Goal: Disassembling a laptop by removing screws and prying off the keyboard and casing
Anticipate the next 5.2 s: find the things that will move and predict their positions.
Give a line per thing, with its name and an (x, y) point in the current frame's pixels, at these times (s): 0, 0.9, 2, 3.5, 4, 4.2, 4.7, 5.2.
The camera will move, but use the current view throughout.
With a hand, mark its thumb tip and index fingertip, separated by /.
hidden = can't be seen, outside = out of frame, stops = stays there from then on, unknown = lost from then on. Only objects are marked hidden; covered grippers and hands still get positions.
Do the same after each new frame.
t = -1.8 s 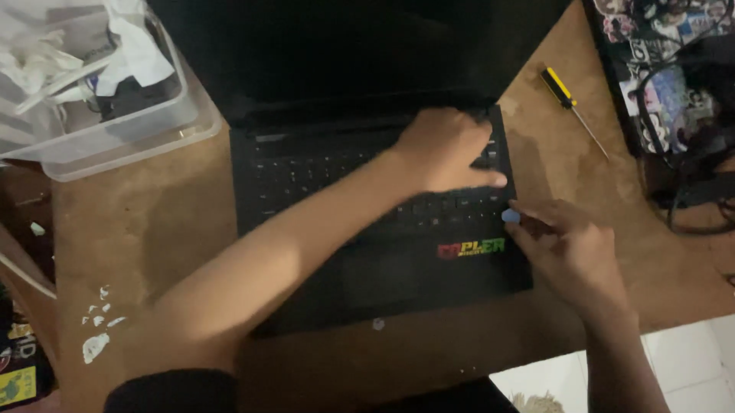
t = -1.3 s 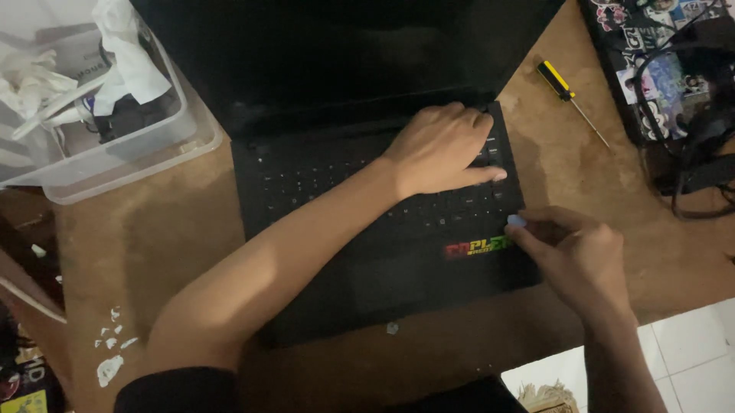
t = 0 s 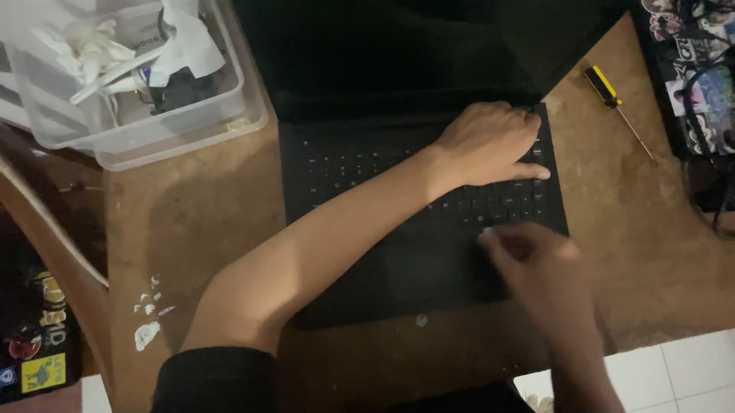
blue plastic pry pick: (487, 233) (546, 211) hidden hidden hidden hidden hidden hidden
left hand: (549, 174)/(517, 138) (453, 187)/(460, 140) (406, 168)/(379, 146) (404, 182)/(379, 144) (402, 183)/(378, 147) (402, 182)/(382, 146) (405, 178)/(381, 153) (474, 177)/(427, 133)
right hand: (483, 237)/(494, 238) (584, 235)/(545, 223) (540, 235)/(519, 223) (375, 250)/(370, 243) (339, 245)/(362, 238) (401, 246)/(408, 246) (522, 236)/(496, 229) (530, 236)/(505, 227)

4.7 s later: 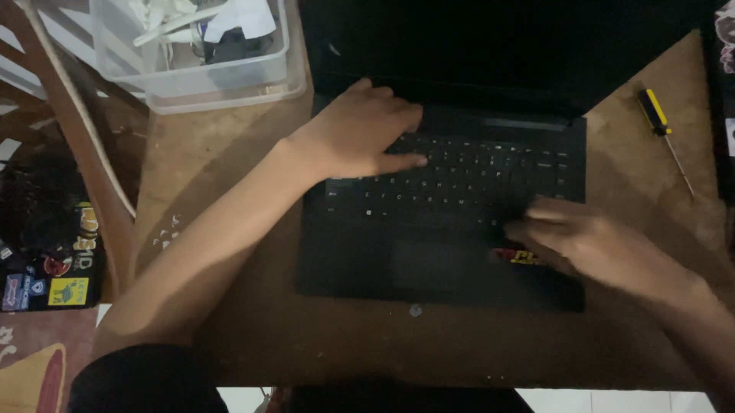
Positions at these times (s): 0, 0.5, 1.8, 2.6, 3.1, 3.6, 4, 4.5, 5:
blue plastic pry pick: hidden hidden (577, 219) hidden hidden hidden (589, 187) stops
black laptop keyboard with silver back: (448, 182) (448, 182) (449, 180) (451, 165) (455, 156) (458, 140) stops
left hand: (423, 164)/(405, 137) (494, 175)/(455, 125) (498, 162)/(449, 148) (500, 147)/(477, 93) (394, 209)/(430, 143) (366, 180)/(364, 156) (379, 190)/(387, 184) (416, 203)/(425, 191) (419, 202)/(434, 183)
right hand: (532, 244)/(507, 232) (541, 246)/(516, 233) (598, 243)/(583, 222) (515, 218)/(534, 135) (533, 206)/(529, 144) (531, 194)/(540, 146) (480, 219)/(471, 211) (452, 206)/(452, 196) (466, 200)/(457, 191)

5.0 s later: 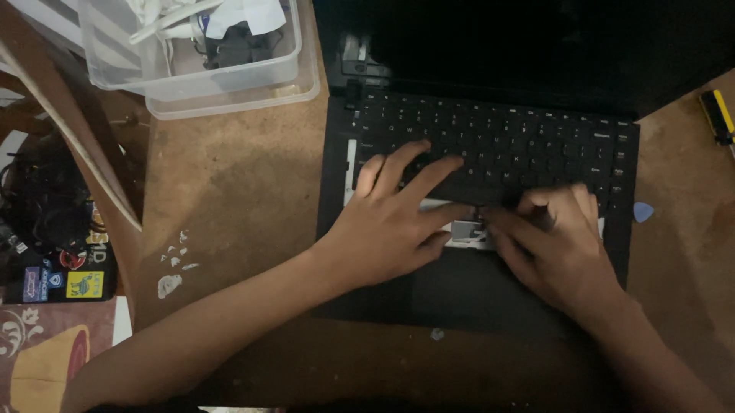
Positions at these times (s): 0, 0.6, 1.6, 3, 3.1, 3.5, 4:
black laptop keyboard with silver back: (491, 155) (491, 155) (482, 151) (515, 137) (525, 124) (523, 102) (485, 206)
left hand: (445, 227)/(463, 208) (440, 226)/(465, 206) (429, 220)/(444, 202) (442, 115)/(457, 129) (447, 92)/(462, 110) (451, 78)/(496, 77) (473, 218)/(438, 159)
right hand: (497, 223)/(487, 213) (492, 219)/(492, 207) (485, 206)/(493, 204) (534, 164)/(585, 140) (543, 141)/(609, 103) (527, 116)/(587, 68) (498, 189)/(513, 160)

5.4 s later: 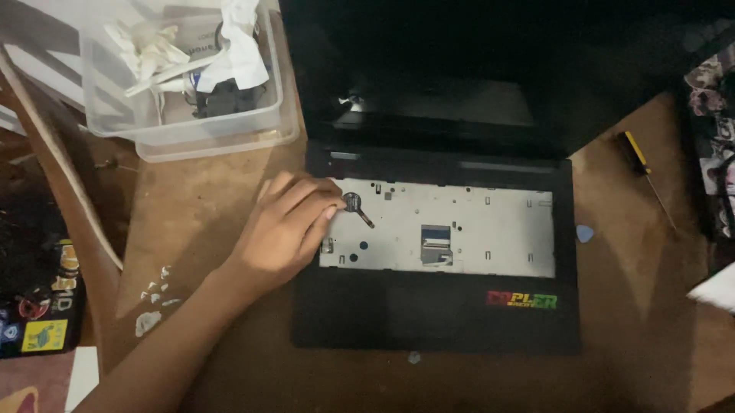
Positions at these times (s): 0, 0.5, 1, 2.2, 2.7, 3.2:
black laptop keyboard with silver back: hidden hidden hidden (535, 224) (534, 224) (589, 197)
left hand: (335, 209)/(345, 206) (346, 220)/(355, 207) (370, 227)/(374, 186) (489, 189)/(433, 234) (512, 281)/(486, 225) (479, 309)/(477, 251)

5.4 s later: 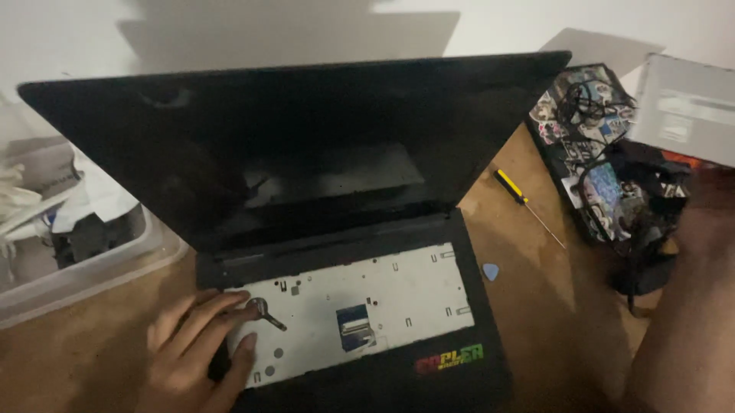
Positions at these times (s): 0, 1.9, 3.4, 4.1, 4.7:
left hand: (248, 333)/(258, 309) (224, 313)/(191, 310) (271, 358)/(279, 340) (346, 385)/(336, 332) (342, 387)/(341, 353)
right hand: outside (452, 279)/(471, 280) (392, 366)/(367, 334) (397, 350)/(386, 314) (394, 354)/(373, 342)

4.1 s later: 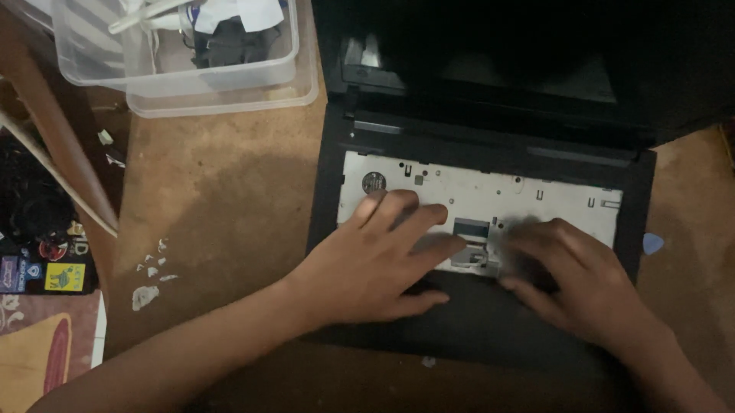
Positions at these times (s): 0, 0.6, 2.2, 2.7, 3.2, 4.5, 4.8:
black Lenovo laptop: (490, 135) (490, 135) (490, 135) (490, 135) (504, 136) (484, 272) (482, 268)
left hand: (446, 297)/(456, 242) (440, 297)/(454, 265) (443, 377)/(478, 329) (342, 163)/(309, 125) (324, 119)/(286, 16) (295, 232)/(299, 222) (298, 233)/(306, 207)
right hand: (502, 284)/(507, 243) (498, 288)/(486, 266) unknown

